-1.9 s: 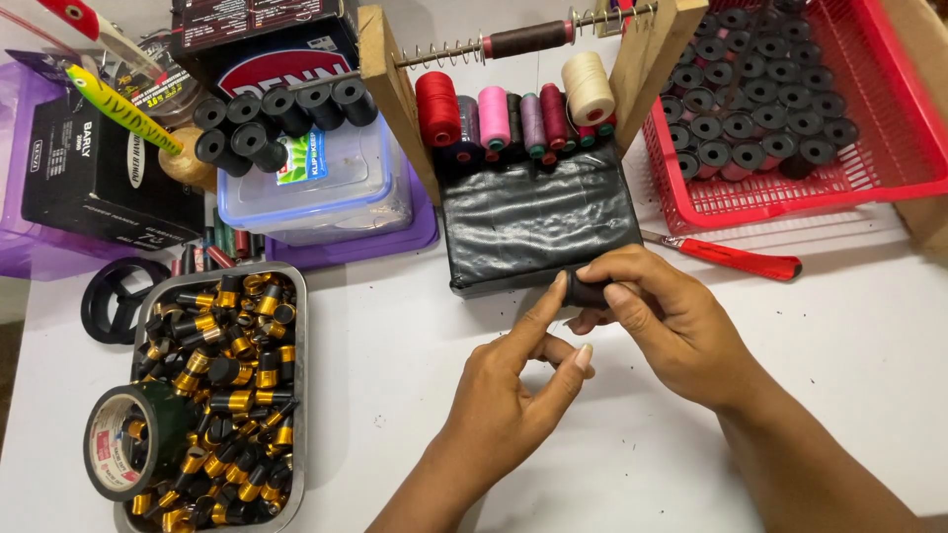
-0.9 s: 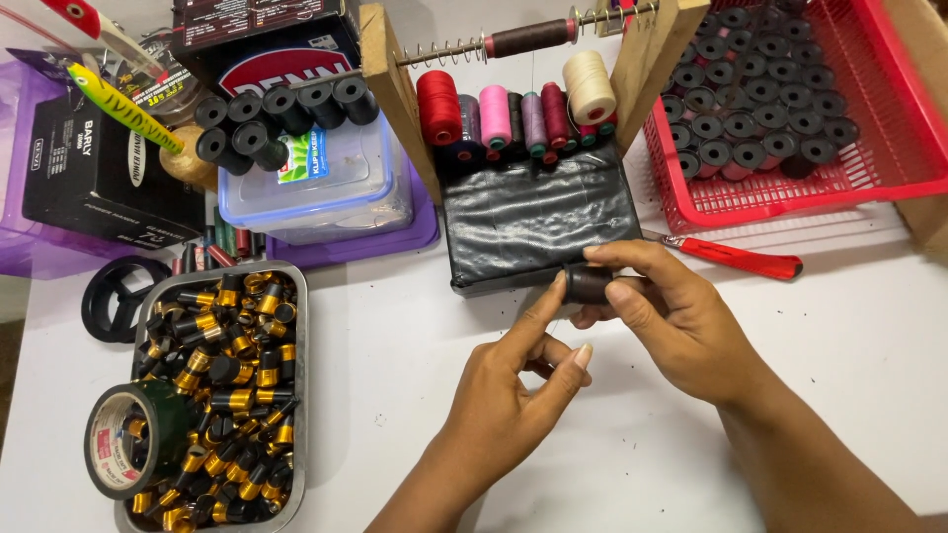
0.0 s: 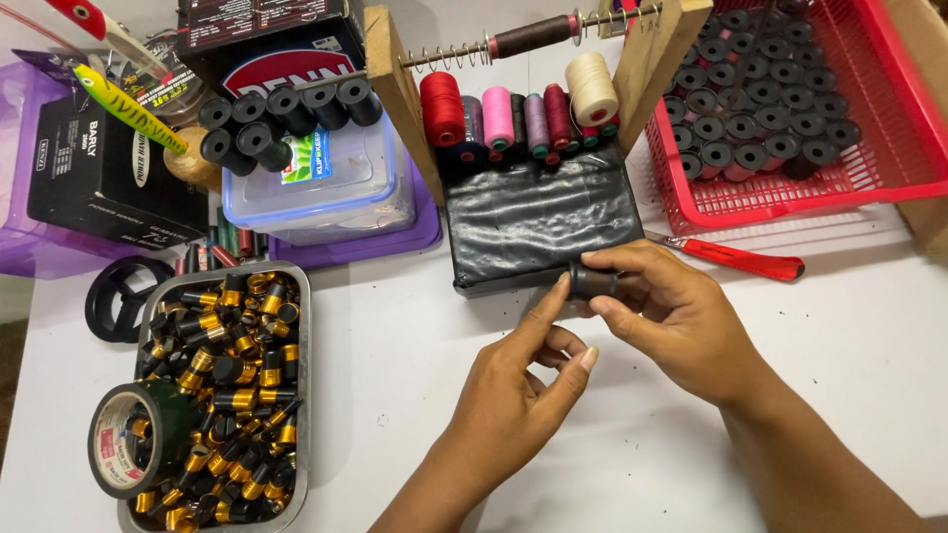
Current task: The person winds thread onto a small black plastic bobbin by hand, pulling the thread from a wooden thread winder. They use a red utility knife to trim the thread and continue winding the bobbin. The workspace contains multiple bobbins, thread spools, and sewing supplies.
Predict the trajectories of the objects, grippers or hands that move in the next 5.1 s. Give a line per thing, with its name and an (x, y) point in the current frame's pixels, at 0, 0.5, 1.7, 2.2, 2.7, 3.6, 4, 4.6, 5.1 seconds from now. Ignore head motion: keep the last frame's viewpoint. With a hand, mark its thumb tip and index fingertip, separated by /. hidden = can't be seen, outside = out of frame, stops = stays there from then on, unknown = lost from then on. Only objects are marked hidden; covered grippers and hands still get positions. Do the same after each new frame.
small black bobbin with brown thread: (594, 283) (648, 235) (597, 410) (564, 319) (600, 277) (631, 244) (633, 241) (639, 230) (624, 253)
left hand: (589, 360)/(567, 274) (568, 343)/(567, 311) (510, 318)/(528, 300) (455, 333)/(452, 322) (485, 355)/(485, 355) (521, 352)/(521, 350) (514, 348)/(514, 346) (522, 334)/(527, 333) (519, 331)/(523, 328)
right hand: (598, 304)/(583, 258) (645, 256)/(647, 208) (618, 415)/(591, 382) (566, 345)/(564, 319) (600, 308)/(614, 268) (626, 274)/(645, 232) (634, 275)/(650, 226) (649, 261)/(654, 220) (659, 268)/(635, 242)

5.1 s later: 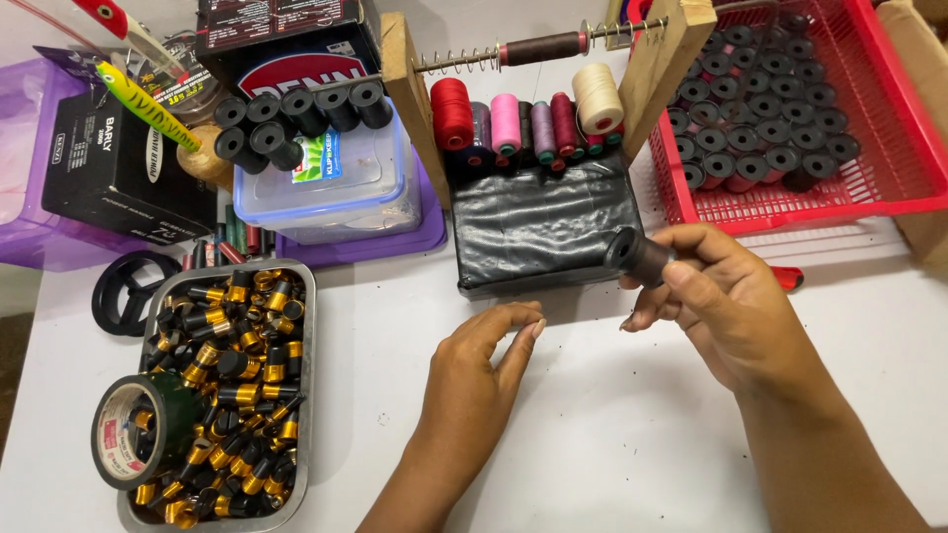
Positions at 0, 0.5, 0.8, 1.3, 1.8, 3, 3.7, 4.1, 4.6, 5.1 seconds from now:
small black bobbin with brown thread: (640, 256) (622, 299) (602, 381) (580, 327) (595, 286) (639, 262) (641, 258) (635, 257) (628, 264) (619, 286)
left hand: (537, 329)/(540, 326) (536, 327)/(539, 324) (530, 325)/(534, 321) (475, 318)/(478, 307) (477, 330)/(479, 326) (511, 341)/(516, 335) (530, 345)/(533, 346) (536, 348)/(536, 348) (542, 349)/(542, 344) (550, 355)/(547, 305)
right hand: (674, 271)/(650, 245) (660, 312)/(630, 286) (632, 392)/(601, 358) (592, 362)/(587, 331) (603, 322)/(609, 278) (636, 296)/(660, 250) (662, 278)/(653, 247) (644, 293)/(650, 240) (638, 294)/(650, 254) (641, 306)/(638, 272)

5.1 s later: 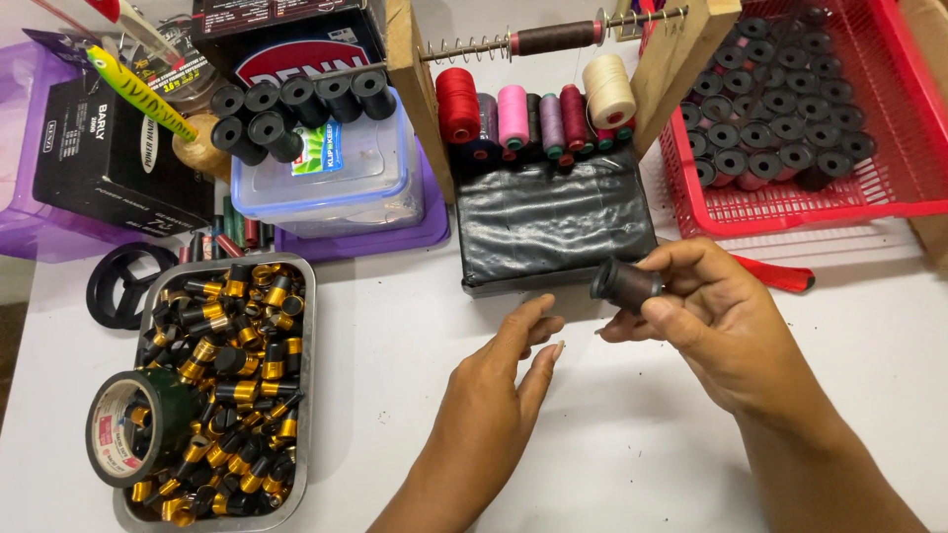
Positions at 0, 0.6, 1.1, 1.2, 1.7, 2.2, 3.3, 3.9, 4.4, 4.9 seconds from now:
small black bobbin with brown thread: (627, 286) (602, 475) (579, 324) (583, 312) (609, 282) (629, 270) (619, 272) (555, 335) (547, 329) (542, 342)
left hand: (555, 355)/(552, 304) (524, 334)/(531, 298) (467, 316)/(458, 287) (466, 316)/(459, 295) (482, 328)/(484, 327) (504, 336)/(506, 332) (505, 314)/(491, 291) (515, 330)/(544, 278) (519, 318)/(556, 299) (518, 318)/(566, 313)
right hand: (649, 307)/(646, 271) (638, 488)/(605, 449) (590, 360)/(590, 322) (594, 350)/(596, 309) (614, 315)/(630, 278) (627, 306)/(658, 257) (620, 302)/(649, 275) (552, 369)/(586, 334) (572, 360)/(613, 317) (716, 293)/(746, 261)

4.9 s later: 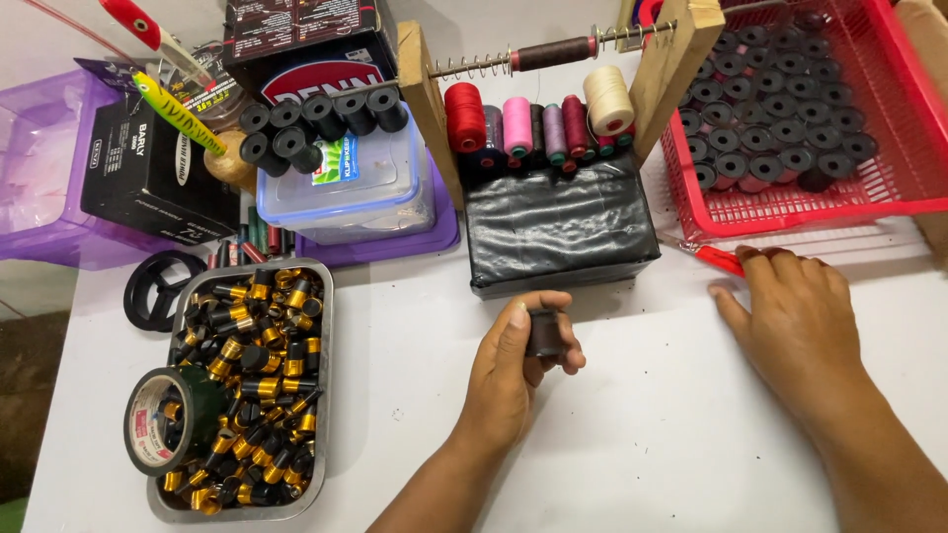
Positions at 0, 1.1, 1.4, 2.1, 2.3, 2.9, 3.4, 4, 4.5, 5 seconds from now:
red utility knife: (732, 264) (709, 295) (637, 284) (571, 329) (572, 328) (575, 327) (577, 328) (584, 328) stops
left hand: (519, 309)/(567, 306) (506, 293)/(557, 311) (507, 289)/(565, 306) (504, 296)/(560, 303) (503, 294)/(561, 303) (504, 293)/(562, 305) (507, 295)/(563, 312) (510, 296)/(570, 305) stops
right hand: (719, 289)/(748, 258) (706, 319)/(711, 285) (626, 301)/(636, 274) (570, 341)/(586, 324) (570, 338)/(589, 324) (573, 338)/(593, 323) (578, 338)/(597, 329) (581, 339)/(604, 326) (584, 338)/(607, 325) (588, 338)/(612, 325)

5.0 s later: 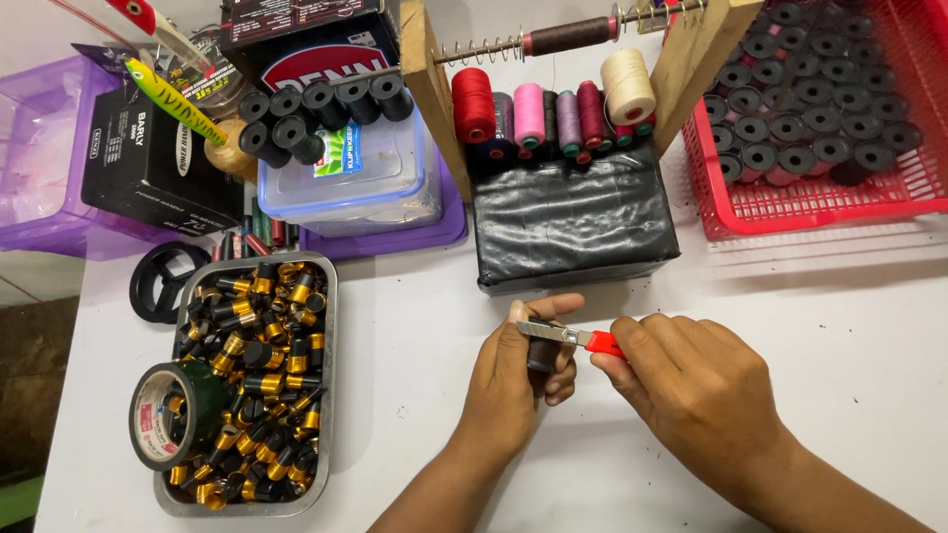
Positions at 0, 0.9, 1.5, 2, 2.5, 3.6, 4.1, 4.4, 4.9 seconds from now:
small black bobbin with brown thread: (544, 348) (530, 343) (566, 352) (562, 357) (553, 351) (527, 344) (533, 343) (546, 343) (574, 333)
red utility knife: (598, 342) (622, 326) (621, 348) (692, 296) (745, 251) (690, 248) (697, 268) stops
left hand: (518, 304)/(582, 303) (505, 302)/(566, 298) (545, 326)/(592, 314) (547, 313)/(609, 323) (537, 309)/(597, 315) (497, 308)/(557, 294) (500, 314)/(555, 290) (510, 327)/(559, 293) (535, 332)/(570, 293)
right hand: (596, 351)/(623, 337) (627, 339)/(627, 327) (588, 353)/(584, 356) (656, 294)/(651, 312) (723, 253)/(741, 272) (677, 273)/(716, 268) (624, 324)/(631, 319) (565, 384)/(569, 368) (575, 353)/(597, 331)

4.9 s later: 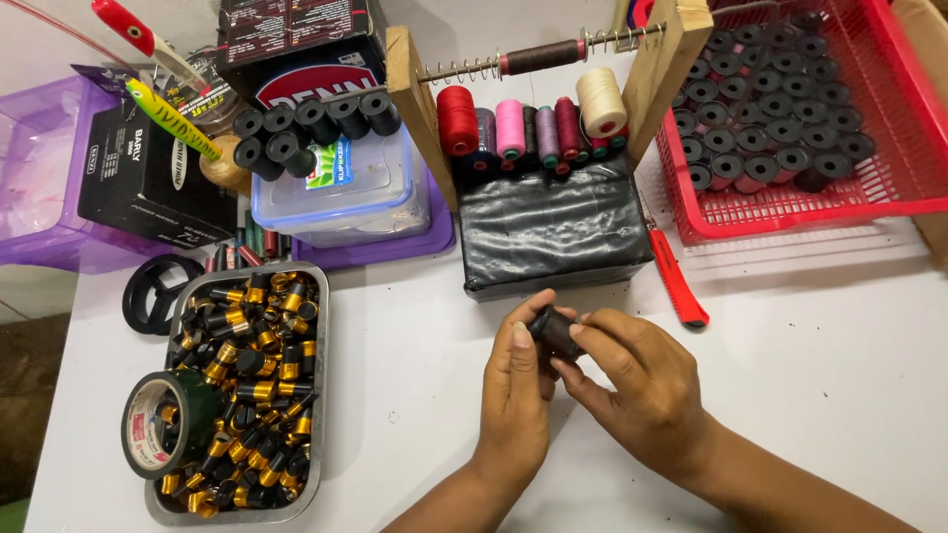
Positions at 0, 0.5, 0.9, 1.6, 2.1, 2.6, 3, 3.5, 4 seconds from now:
small black bobbin with brown thread: (557, 333) (589, 312) (617, 293) (637, 274) (623, 292) (605, 457) (585, 387) (619, 297) (634, 279)
left hand: (519, 332)/(552, 296) (526, 334)/(565, 300) (577, 346)/(585, 341) (580, 349)/(585, 350) (577, 347)/(585, 343) (520, 311)/(527, 282) (441, 315)/(437, 282) (485, 347)/(486, 340) (494, 357)/(496, 358)
right hand: (558, 353)/(578, 330) (597, 340)/(614, 297) (625, 319)/(637, 275) (652, 293)/(657, 258) (645, 304)/(634, 277) (631, 449)/(597, 428) (600, 409)/(589, 386) (629, 328)/(634, 286) (649, 306)/(652, 276)

